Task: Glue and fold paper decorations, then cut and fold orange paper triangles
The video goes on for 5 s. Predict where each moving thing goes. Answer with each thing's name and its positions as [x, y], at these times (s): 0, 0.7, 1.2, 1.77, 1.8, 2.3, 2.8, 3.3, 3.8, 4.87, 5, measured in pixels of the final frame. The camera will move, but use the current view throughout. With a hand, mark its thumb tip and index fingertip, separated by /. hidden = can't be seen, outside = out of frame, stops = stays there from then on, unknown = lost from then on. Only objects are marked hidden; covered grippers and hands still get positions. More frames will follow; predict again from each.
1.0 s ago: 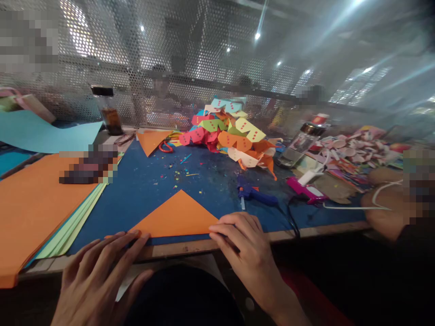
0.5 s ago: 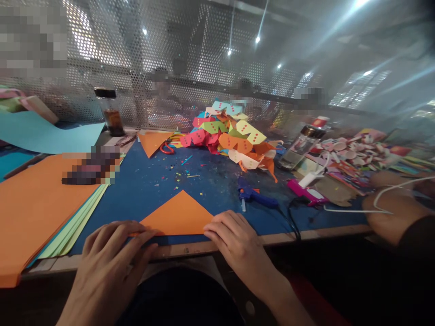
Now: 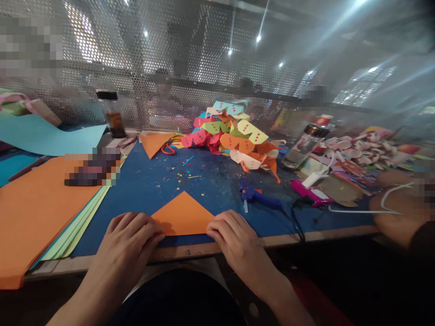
left hand: [161, 233]/[162, 234] [158, 235]/[157, 238] [158, 232]/[155, 233] [158, 232]/[155, 231] [158, 233]/[155, 231] [154, 229]/[151, 231] [153, 231]/[151, 230] [149, 228]/[151, 229] [146, 236]/[165, 231] [159, 254]/[172, 232] [158, 255]/[172, 233]
right hand: [212, 228]/[211, 237] [206, 233]/[210, 240] [205, 228]/[210, 233] [206, 228]/[212, 230] [207, 228]/[212, 230] [209, 226]/[213, 230] [211, 226]/[213, 230] [219, 224]/[215, 228] [226, 225]/[216, 226] [235, 230]/[216, 227] [234, 229]/[216, 228]

